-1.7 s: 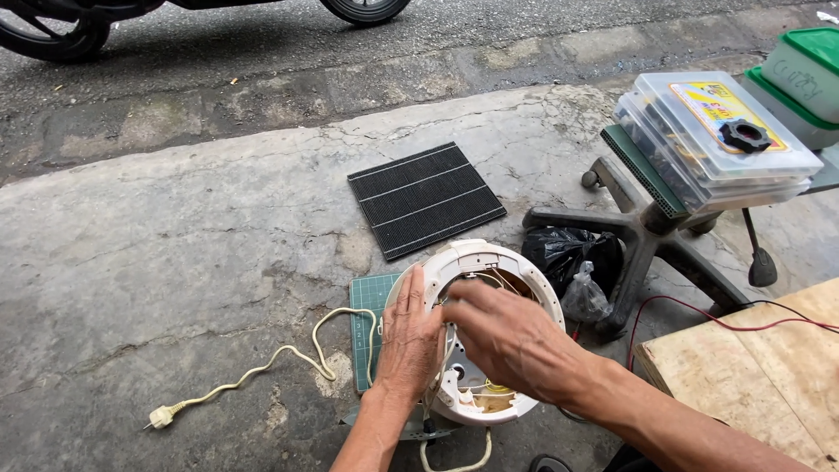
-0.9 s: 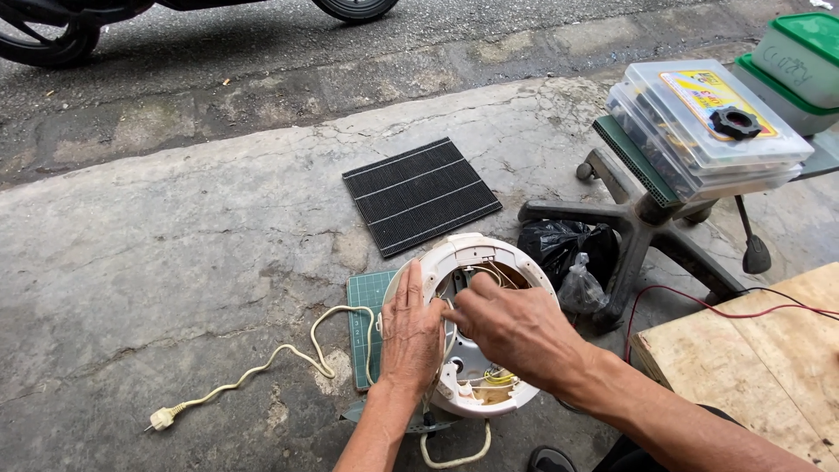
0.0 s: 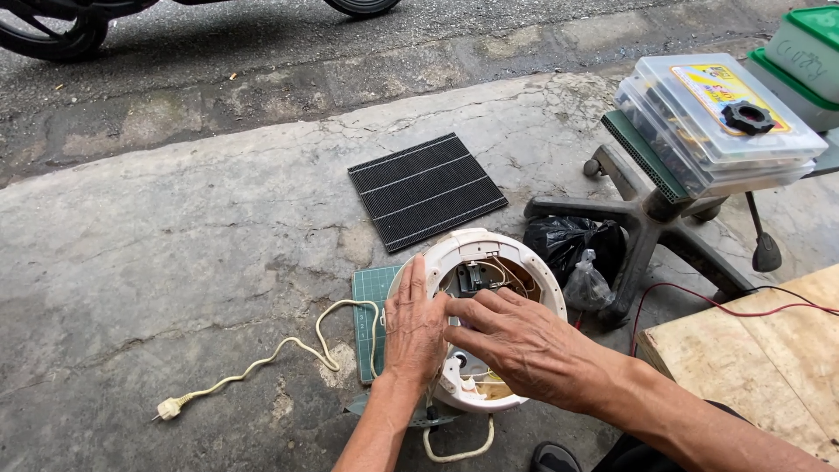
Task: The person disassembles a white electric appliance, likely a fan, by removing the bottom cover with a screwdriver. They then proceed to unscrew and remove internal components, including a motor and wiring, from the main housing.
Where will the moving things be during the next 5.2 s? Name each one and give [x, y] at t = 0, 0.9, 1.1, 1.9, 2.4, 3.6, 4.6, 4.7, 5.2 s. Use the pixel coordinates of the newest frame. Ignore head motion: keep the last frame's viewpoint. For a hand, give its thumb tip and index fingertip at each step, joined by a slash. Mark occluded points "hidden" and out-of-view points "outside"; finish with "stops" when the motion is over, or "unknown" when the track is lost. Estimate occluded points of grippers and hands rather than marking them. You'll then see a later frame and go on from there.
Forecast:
purple-handled screwdriver: hidden hidden hidden [459, 326] [445, 341] [817, 401] hidden hidden hidden
left hand: [443, 320]/[444, 310] [444, 315]/[445, 307] [452, 315]/[448, 308] [438, 320]/[443, 314] [436, 320]/[441, 312] [433, 311]/[430, 314] [423, 322]/[426, 314] stops
right hand: [483, 332]/[452, 321] [468, 312]/[460, 307] [461, 348]/[442, 342] [462, 352]/[443, 341] [457, 354]/[443, 354] [797, 412]/[787, 419] [493, 311]/[481, 307] [451, 313]/[440, 314] [438, 318]/[433, 316]

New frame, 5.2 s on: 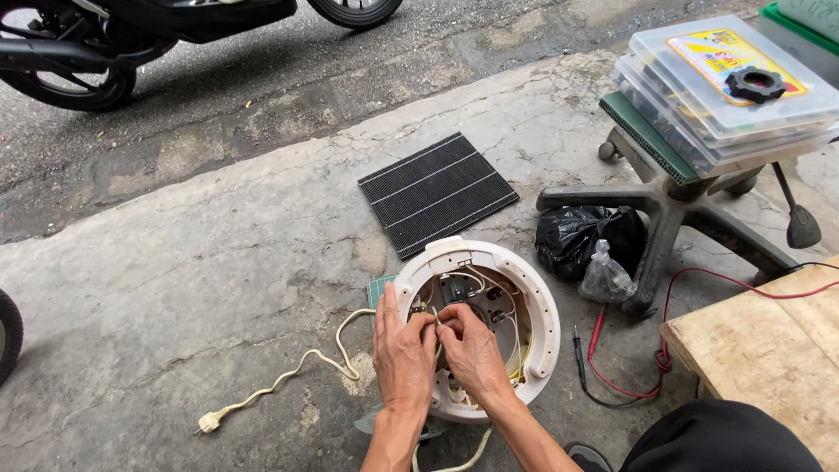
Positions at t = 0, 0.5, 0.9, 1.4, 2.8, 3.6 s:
left hand: [430, 329]/[430, 324] [431, 327]/[429, 322] [431, 329]/[430, 323] [431, 329]/[428, 326] [392, 318]/[413, 315] [404, 325]/[410, 306]
right hand: [440, 328]/[435, 326] [442, 329]/[437, 331] [442, 328]/[438, 326] [440, 330]/[436, 327] [449, 326]/[439, 321] [461, 335]/[451, 328]

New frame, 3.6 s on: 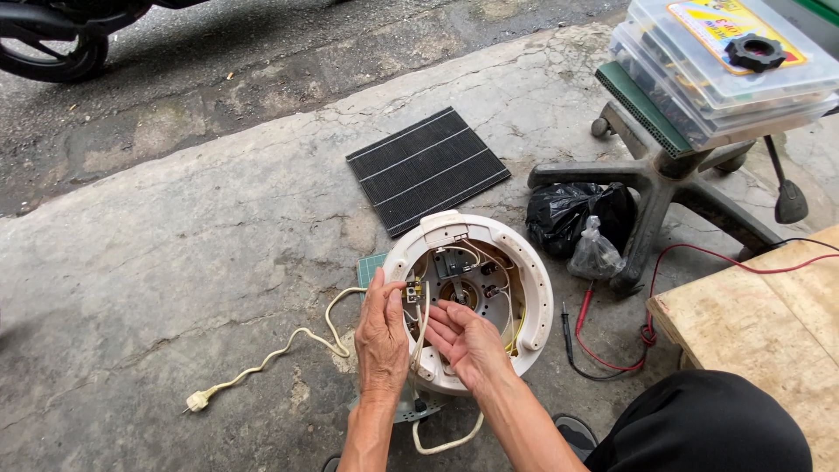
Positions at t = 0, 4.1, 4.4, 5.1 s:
purple-handled screwdriver: hidden hidden [504, 294] [471, 291]
left hand: [392, 299]/[398, 280] [446, 309]/[444, 303] [453, 309]/[448, 294] [450, 310]/[440, 288]

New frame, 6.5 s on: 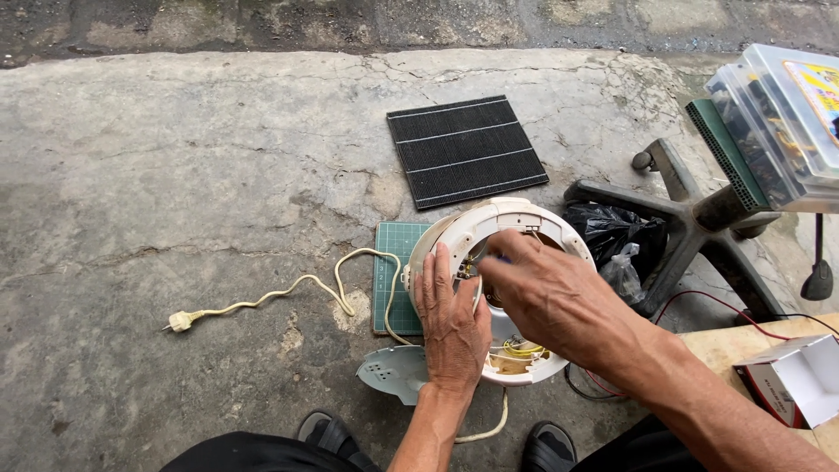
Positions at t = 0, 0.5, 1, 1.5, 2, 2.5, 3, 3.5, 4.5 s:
right hand: [502, 287]/[494, 280] [489, 254]/[492, 249] [501, 265]/[482, 253] [487, 245]/[503, 251] [514, 251]/[493, 243] [503, 244]/[511, 236] [502, 249]/[501, 247] [500, 265]/[497, 250] [499, 274]/[491, 251]

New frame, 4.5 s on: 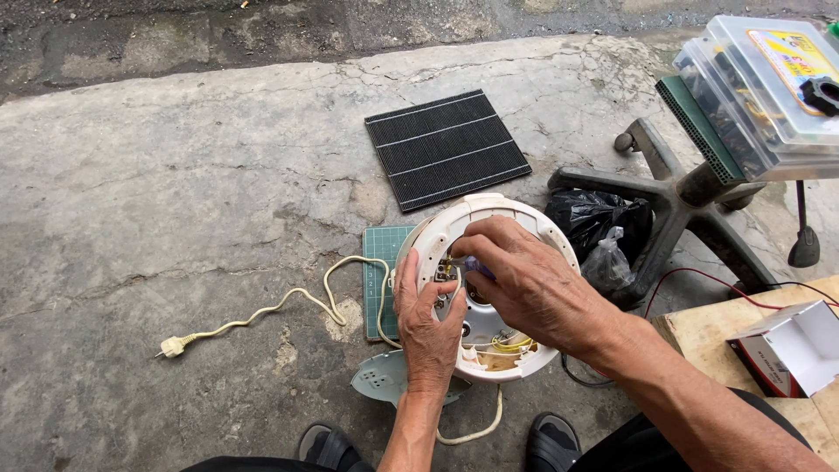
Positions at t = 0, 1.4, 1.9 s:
right hand: [467, 275]/[456, 252] [461, 264]/[471, 258] [477, 278]/[459, 273]

